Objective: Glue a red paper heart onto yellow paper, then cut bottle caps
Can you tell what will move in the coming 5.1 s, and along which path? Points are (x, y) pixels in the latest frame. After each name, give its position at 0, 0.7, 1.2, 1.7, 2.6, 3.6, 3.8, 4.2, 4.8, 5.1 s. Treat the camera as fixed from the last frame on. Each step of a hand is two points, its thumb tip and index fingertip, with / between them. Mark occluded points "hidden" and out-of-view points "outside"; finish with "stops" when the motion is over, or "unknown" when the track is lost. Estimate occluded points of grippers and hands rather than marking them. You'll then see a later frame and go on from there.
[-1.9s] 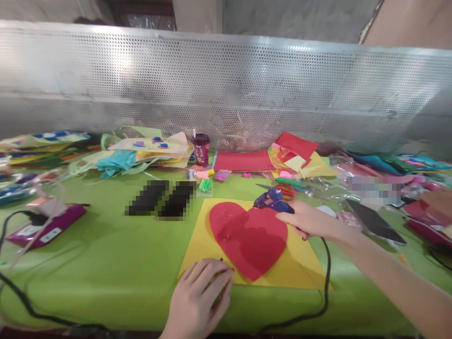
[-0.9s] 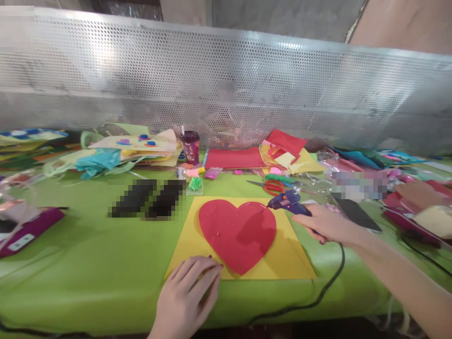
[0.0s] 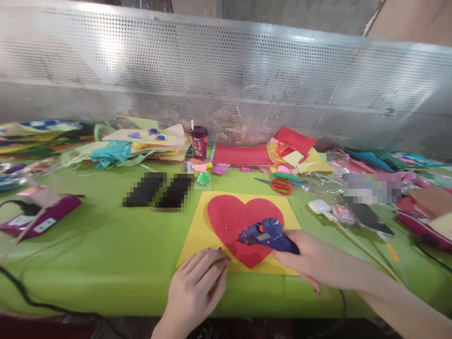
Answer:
blue hot glue gun: (268, 234) (295, 200) (286, 227) (302, 210) (318, 236) (305, 231) (302, 242) (267, 235) (249, 231) (264, 231)
right hand: (273, 255)/(272, 254) (294, 216)/(298, 223) (288, 247)/(294, 252) (301, 228)/(306, 235) (318, 256)/(326, 266) (309, 250)/(312, 255) (307, 268)/(314, 271) (274, 260)/(280, 266) (258, 252)/(262, 255) (271, 252)/(276, 255)

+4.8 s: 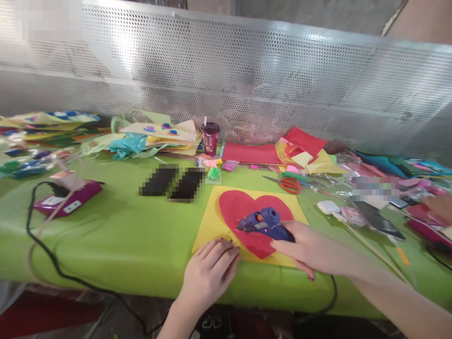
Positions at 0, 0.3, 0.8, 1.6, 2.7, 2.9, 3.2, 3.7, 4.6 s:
blue hot glue gun: (265, 223) (279, 225) (274, 220) (241, 201) (121, 171) stops
red paper heart: (254, 216) (254, 216) (254, 216) (254, 216) (254, 216) (254, 216) (263, 223) (264, 222) (264, 214)
left hand: (235, 253)/(240, 252) (235, 253)/(240, 252) (235, 252)/(240, 254) (241, 259)/(239, 246) (154, 180)/(157, 182) (203, 192)/(201, 197) (229, 198)/(214, 199) (233, 190)/(228, 194) (238, 184)/(237, 190)
right hand: (270, 244)/(274, 249) (282, 246)/(287, 249) (287, 239)/(293, 240) (227, 207)/(220, 209) (310, 214)/(305, 216) (302, 215)/(297, 216) (304, 211)/(298, 214) (226, 180)/(231, 176) unknown

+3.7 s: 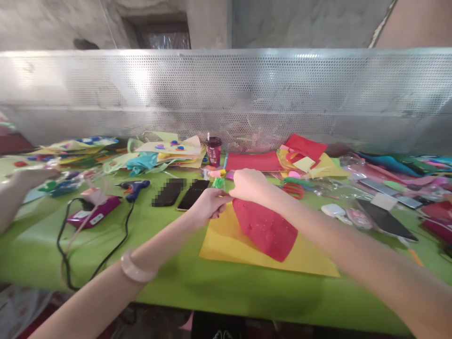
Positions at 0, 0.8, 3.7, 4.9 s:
red paper heart: (264, 226) (260, 218) (284, 207) (257, 223)
left hand: (234, 197)/(230, 201) (238, 191)/(238, 197) (219, 202)/(215, 211) (228, 208)/(222, 203)

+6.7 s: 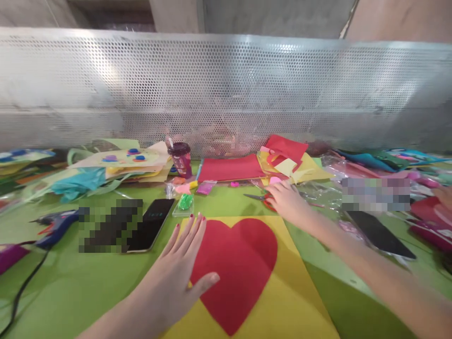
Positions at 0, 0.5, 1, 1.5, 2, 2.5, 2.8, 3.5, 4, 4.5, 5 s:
red-handled scissors: (264, 200) (246, 210) (214, 228) (201, 230) (197, 242) (196, 255) (205, 276) (213, 284) (231, 251) (224, 237) (249, 232)
left hand: (211, 270)/(208, 224) (178, 313)/(174, 267) (179, 311)/(178, 277) (177, 310)/(177, 275) (173, 309)/(178, 276) (164, 311)/(167, 304) (153, 316)/(164, 306) (133, 337)/outside (150, 323)/(162, 322) (156, 322)/(167, 322) (155, 320)/(166, 317)
right hand: (262, 203)/(258, 195) (250, 214)/(248, 208) (220, 231)/(212, 230) (205, 231)/(202, 228) (208, 240)/(199, 239) (209, 253)/(200, 251) (218, 272)/(211, 271) (228, 284)/(221, 280) (240, 249)/(237, 247) (229, 238)/(229, 231) (260, 231)/(254, 231)

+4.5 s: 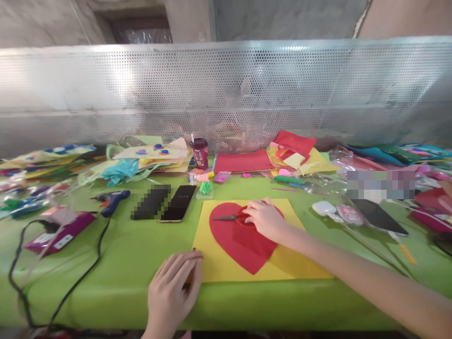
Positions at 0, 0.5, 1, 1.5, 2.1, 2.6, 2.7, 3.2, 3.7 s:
red-handled scissors: (239, 218) (261, 214) (252, 208) (255, 225) (246, 238) (236, 254) (236, 254) (237, 245) (234, 200)
right hand: (244, 216)/(244, 212) (270, 212)/(265, 212) (256, 207)/(256, 205) (264, 223)/(260, 220) (257, 240)/(251, 233) (246, 251)/(243, 244) (244, 253)/(243, 247) (246, 248)/(243, 239) (240, 205)/(236, 197)

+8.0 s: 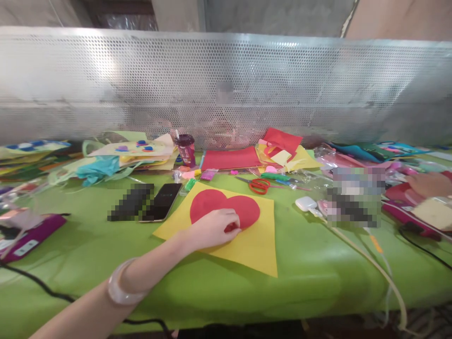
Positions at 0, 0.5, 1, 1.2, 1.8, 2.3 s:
blue hot glue gun: hidden (286, 253) (266, 258) (265, 256) (266, 253) (270, 249)

